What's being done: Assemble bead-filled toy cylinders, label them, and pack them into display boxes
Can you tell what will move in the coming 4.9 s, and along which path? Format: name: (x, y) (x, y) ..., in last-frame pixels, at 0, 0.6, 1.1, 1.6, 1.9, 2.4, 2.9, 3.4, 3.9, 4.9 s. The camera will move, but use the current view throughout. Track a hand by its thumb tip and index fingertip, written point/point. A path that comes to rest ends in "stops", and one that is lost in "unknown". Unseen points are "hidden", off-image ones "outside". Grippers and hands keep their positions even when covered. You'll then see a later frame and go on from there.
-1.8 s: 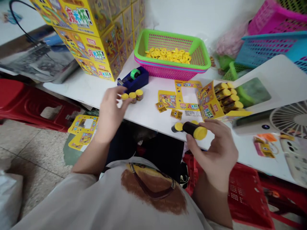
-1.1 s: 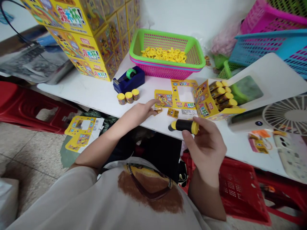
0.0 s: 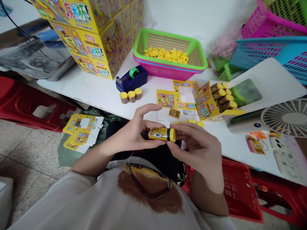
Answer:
black toy cylinder with yellow cap: (161, 134) (165, 125) (168, 127) (166, 131) (165, 138) (158, 133) (150, 140) (142, 114) (113, 98) (118, 97)
black toy cylinder with yellow cap: (200, 125) (200, 125) (200, 125) (200, 125) (200, 125) (200, 125) (200, 125) (200, 125) (200, 125) (219, 134)
yellow printed label sleeve: (159, 134) (159, 127) (163, 129) (163, 131) (162, 141) (154, 137) hidden hidden hidden (118, 99)
yellow printed label sleeve: (175, 113) (175, 113) (175, 113) (175, 113) (175, 113) (175, 113) (175, 113) (175, 113) (175, 113) (154, 125)
left hand: (162, 145)/(163, 110) (164, 136)/(152, 97) (169, 138)/(157, 98) (173, 141)/(154, 96) (160, 142)/(165, 103) (155, 136)/(171, 115) (160, 160)/(170, 126) (145, 118)/(141, 116) (118, 99)/(116, 99) (146, 127)/(153, 125)
right hand: (168, 143)/(169, 127) (174, 135)/(176, 124) (159, 134)/(168, 128) (158, 139)/(165, 132) (155, 145)/(163, 135) (157, 139)/(159, 128) (157, 152)/(150, 144) (155, 131)/(157, 120) (196, 129)/(196, 121) (207, 139)/(236, 129)

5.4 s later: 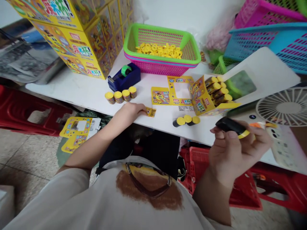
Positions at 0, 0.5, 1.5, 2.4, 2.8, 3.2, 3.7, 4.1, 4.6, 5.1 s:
black toy cylinder with yellow cap: (233, 128) (185, 129) (174, 134) (165, 131) (150, 131) (152, 130) (147, 141) (149, 136) (107, 105) (100, 98)
yellow printed label sleeve: (150, 112) (153, 126) (155, 137) (155, 134) (146, 131) (146, 131) (139, 142) (124, 125) (111, 110) (102, 100)
left hand: (143, 111)/(144, 112) (151, 124)/(153, 122) (149, 137)/(160, 134) (154, 143)/(167, 126) (157, 141)/(148, 100) (160, 141)/(155, 108) (161, 160)/(158, 136) (158, 144)/(151, 126) (114, 108)/(110, 106) (101, 99)/(85, 89)
right hand: (223, 131)/(245, 127) (184, 133)/(196, 125) (181, 135)/(180, 125) (166, 135)/(169, 125) (157, 137)/(161, 123) (149, 140)/(150, 126) (142, 153)/(146, 141) (150, 144)/(143, 144) (182, 125)/(184, 116) (139, 126)/(140, 114)

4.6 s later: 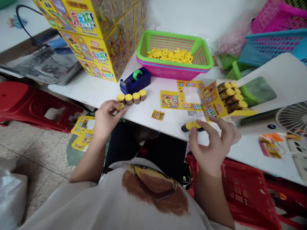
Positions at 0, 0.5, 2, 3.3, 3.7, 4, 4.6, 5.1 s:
black toy cylinder with yellow cap: (120, 107) (114, 99) stops
black toy cylinder with yellow cap: (187, 127) (187, 127) (191, 137) (164, 139) (158, 138) (155, 141) (148, 126) (137, 108)
yellow printed label sleeve: (123, 112) (115, 102) stops
yellow printed label sleeve: (158, 115) (157, 115) (164, 140) (160, 140) hidden hidden hidden (137, 111)
left hand: (125, 109)/(121, 108) (113, 100)/(100, 91) (161, 137)/(161, 145) (166, 151)/(156, 110) (169, 151)/(169, 124) (170, 154)/(170, 127) (154, 128)/(152, 123) (150, 124)/(152, 113)
right hand: (192, 130)/(196, 121) (147, 129)/(149, 117) (195, 141)/(195, 126) (168, 145)/(167, 144) (158, 145)/(156, 138) (155, 148)/(156, 144) (161, 135)/(162, 129) (195, 127)/(193, 119)

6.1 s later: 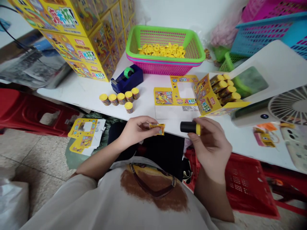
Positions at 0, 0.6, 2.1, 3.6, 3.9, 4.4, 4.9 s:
black toy cylinder with yellow cap: (190, 128) (177, 136) (161, 134) (156, 133) (147, 114) (146, 102) (145, 103)
yellow printed label sleeve: (157, 128) (157, 136) (156, 136) hidden hidden hidden hidden
left hand: (161, 130)/(158, 127) (148, 131)/(158, 140) (162, 146)/(148, 118) (161, 141)/(160, 127) (150, 117)/(148, 117) (152, 105)/(149, 103) (157, 116)/(163, 113)
right hand: (188, 131)/(194, 120) (180, 136)/(179, 128) (161, 144)/(166, 135) (160, 135)/(155, 135) (214, 124)/(216, 121) (261, 143)/(258, 139) (259, 143)/(257, 141)

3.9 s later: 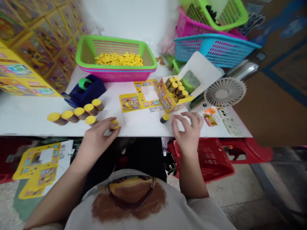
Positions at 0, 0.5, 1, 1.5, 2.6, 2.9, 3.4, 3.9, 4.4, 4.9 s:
black toy cylinder with yellow cap: (114, 125) (111, 113) stops
black toy cylinder with yellow cap: (165, 118) (165, 118) (165, 118) (165, 118) (160, 123) (147, 141) (145, 142) (145, 143) (130, 147) (128, 146)
yellow printed label sleeve: hidden (208, 118) (210, 119) (211, 119) (135, 141) (131, 144) (127, 147) (131, 148) (124, 147) (123, 156)
left hand: (118, 127)/(116, 128) (118, 114)/(115, 113) (124, 124)/(128, 121) (127, 139)/(136, 140) (137, 139)/(137, 141) (132, 139)/(127, 153) (118, 139)/(123, 154) (141, 159)/(140, 150) (134, 151)/(132, 143) (126, 150)/(123, 131)
right hand: (174, 120)/(174, 117) (210, 124)/(208, 122) (209, 125)/(208, 123) (212, 125)/(211, 125) (164, 124)/(164, 116) (153, 143)/(153, 133) (149, 140)/(149, 134) (148, 143)/(148, 135) (129, 154)/(130, 141) (136, 153)/(129, 144)

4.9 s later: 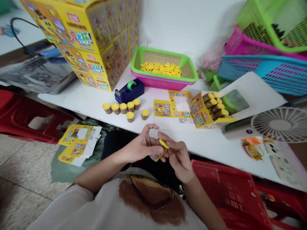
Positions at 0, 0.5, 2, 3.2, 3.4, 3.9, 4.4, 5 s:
black toy cylinder with yellow cap: (161, 147) (155, 147) (133, 132) (121, 117) stops
green basket of yellow pieces: (164, 65) (164, 65) (164, 65) (171, 55) (180, 40) (181, 32) (172, 41) (164, 42)
left hand: (164, 150)/(157, 132) (170, 154)/(153, 139) (141, 135)/(138, 128) (120, 123)/(112, 123) (120, 129)/(112, 122) unknown
right hand: (169, 156)/(166, 145) (152, 154)/(154, 142) (135, 140)/(127, 131) (178, 56)/(184, 48) (180, 38)/(190, 31) (177, 18)/(180, 28) (175, 43)/(180, 29) (169, 81)/(170, 85)

